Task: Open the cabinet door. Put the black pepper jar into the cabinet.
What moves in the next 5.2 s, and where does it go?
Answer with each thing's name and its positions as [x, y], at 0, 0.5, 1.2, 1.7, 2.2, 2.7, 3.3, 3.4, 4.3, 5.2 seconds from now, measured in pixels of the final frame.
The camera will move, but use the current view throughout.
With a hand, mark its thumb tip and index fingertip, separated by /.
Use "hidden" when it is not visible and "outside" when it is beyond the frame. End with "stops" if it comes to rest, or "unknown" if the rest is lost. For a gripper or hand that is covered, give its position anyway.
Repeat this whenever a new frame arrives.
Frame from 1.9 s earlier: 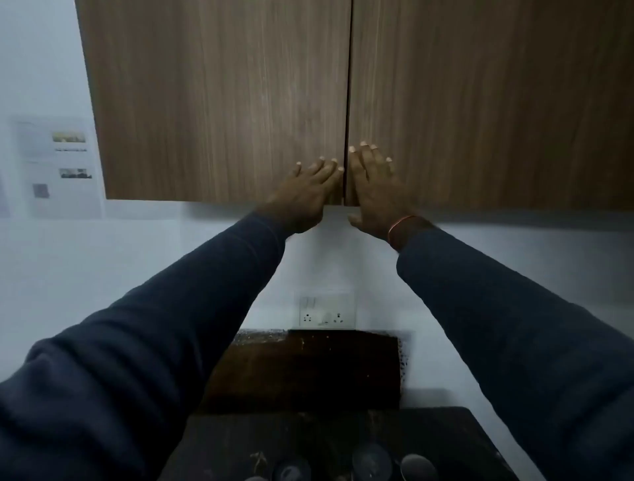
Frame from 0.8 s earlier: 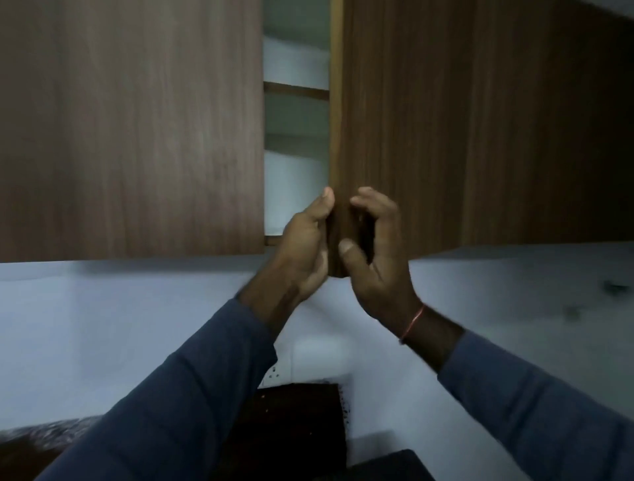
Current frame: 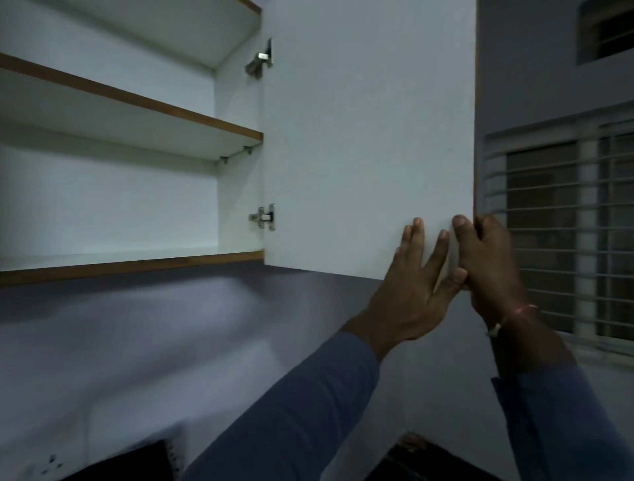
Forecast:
left hand: [466, 270]/[441, 227] [386, 293]/[391, 286] outside outside unknown
right hand: [460, 214]/[449, 219] [406, 220]/[406, 215] outside outside unknown

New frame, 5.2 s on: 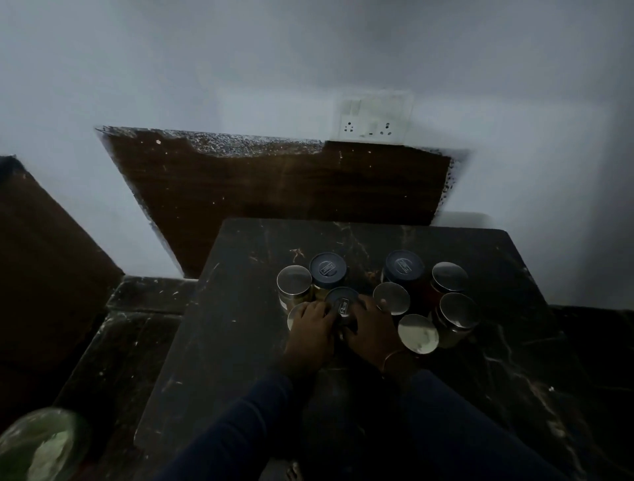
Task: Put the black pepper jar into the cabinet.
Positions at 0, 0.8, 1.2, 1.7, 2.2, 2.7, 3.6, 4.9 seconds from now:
black pepper jar with grey lid: [402, 272] [398, 264] [379, 232] [348, 261] [344, 261] [325, 251] outside outside
left hand: [335, 337]/[336, 327] [357, 318]/[347, 305] [357, 281]/[356, 283] [353, 264]/[339, 265] [356, 281]/[325, 264] [330, 268]/[307, 252] outside outside
right hand: [341, 325]/[349, 305] [378, 273]/[399, 254] [384, 236]/[400, 216] [374, 249]/[369, 248] [363, 252]/[358, 246] [342, 247]/[347, 228] outside outside

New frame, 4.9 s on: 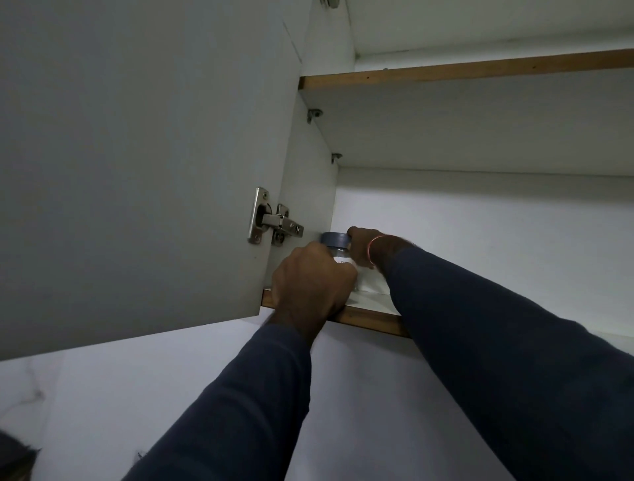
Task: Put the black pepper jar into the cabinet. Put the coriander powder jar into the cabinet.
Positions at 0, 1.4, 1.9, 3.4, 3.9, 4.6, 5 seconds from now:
left hand: [340, 263]/[330, 263] [335, 258]/[329, 264] [326, 232]/[328, 266] unknown
right hand: [355, 253]/[351, 243] [354, 252]/[341, 227] [343, 266]/[334, 260] unknown

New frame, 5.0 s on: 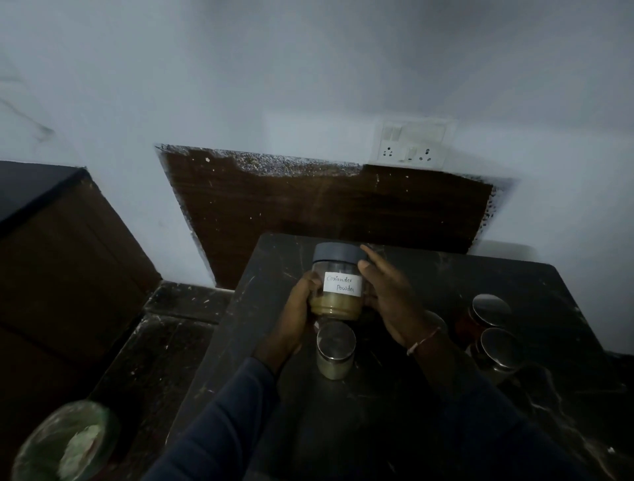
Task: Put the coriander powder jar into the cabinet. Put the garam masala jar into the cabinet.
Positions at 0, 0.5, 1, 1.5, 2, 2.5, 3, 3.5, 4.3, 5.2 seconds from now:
coriander powder jar with grey lid: [338, 282] outside outside outside outside outside outside stops
garam masala jar with grey lid: [364, 294] [364, 294] [364, 294] [364, 294] [364, 294] [364, 294] [364, 294] [364, 294] [364, 294] [383, 293]
left hand: [323, 281]/[339, 283] [319, 17]/outside outside outside outside outside outside [368, 137]/[367, 150] [355, 331]/[362, 321] [350, 289]/[367, 300]
right hand: [360, 262]/[361, 243] outside outside outside outside outside outside [380, 124]/[380, 102] [364, 318]/[365, 317] [409, 285]/[410, 282]

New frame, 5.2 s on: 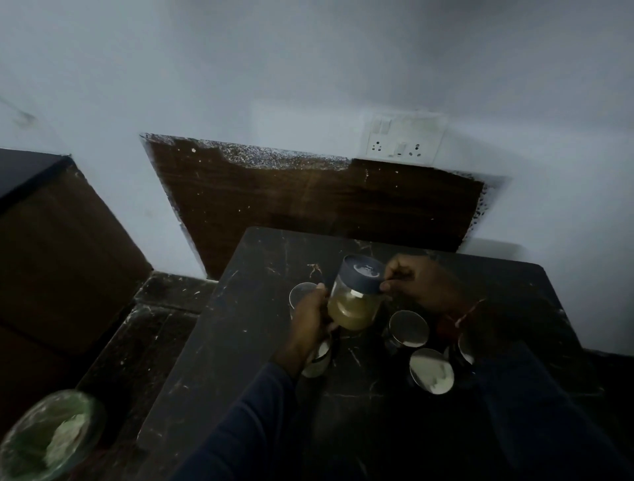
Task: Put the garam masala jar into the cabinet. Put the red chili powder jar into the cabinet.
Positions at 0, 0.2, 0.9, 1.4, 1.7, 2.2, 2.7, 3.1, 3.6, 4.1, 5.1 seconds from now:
garam masala jar with grey lid: [357, 293] [350, 293] [337, 276] [337, 146] outside outside outside outside outside outside hidden
left hand: [323, 288]/[341, 299] [322, 286]/[354, 289] [319, 289]/[324, 271] [334, 183]/[316, 147] outside outside outside outside outside outside [319, 295]/[320, 290]
right hand: [382, 286]/[383, 282] [385, 275]/[379, 267] [361, 257]/[346, 261] [362, 110]/[364, 95] outside outside outside outside outside outside [312, 311]/[315, 299]

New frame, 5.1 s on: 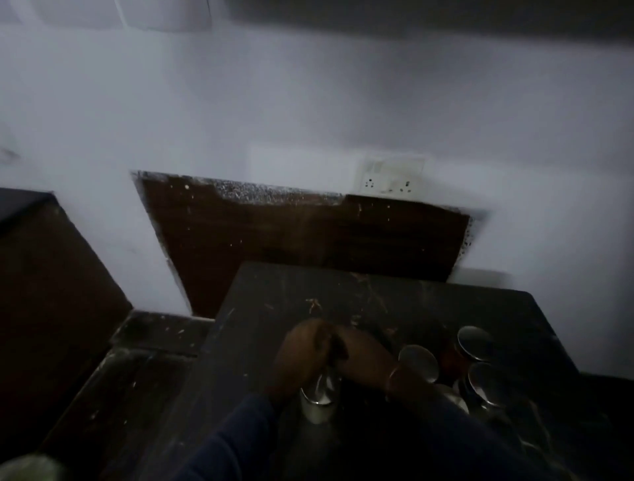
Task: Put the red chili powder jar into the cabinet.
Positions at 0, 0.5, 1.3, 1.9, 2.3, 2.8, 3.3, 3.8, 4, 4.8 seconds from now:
red chili powder jar with steel lid: [467, 350] [467, 350] [472, 355] [467, 318] [426, 307] [398, 291] [404, 138] outside outside outside
left hand: [330, 335]/[330, 329] [318, 403]/[316, 372] [407, 381]/[405, 357] [425, 341]/[417, 324] [385, 303]/[393, 312] [383, 308]/[365, 287] [408, 189]/[370, 127] outside outside outside
right hand: [325, 352]/[325, 338] [316, 417]/[321, 368] [455, 345]/[464, 326] [451, 317]/[472, 293] [435, 286]/[428, 262] [402, 277]/[413, 257] [414, 102]/[415, 84] outside outside outside

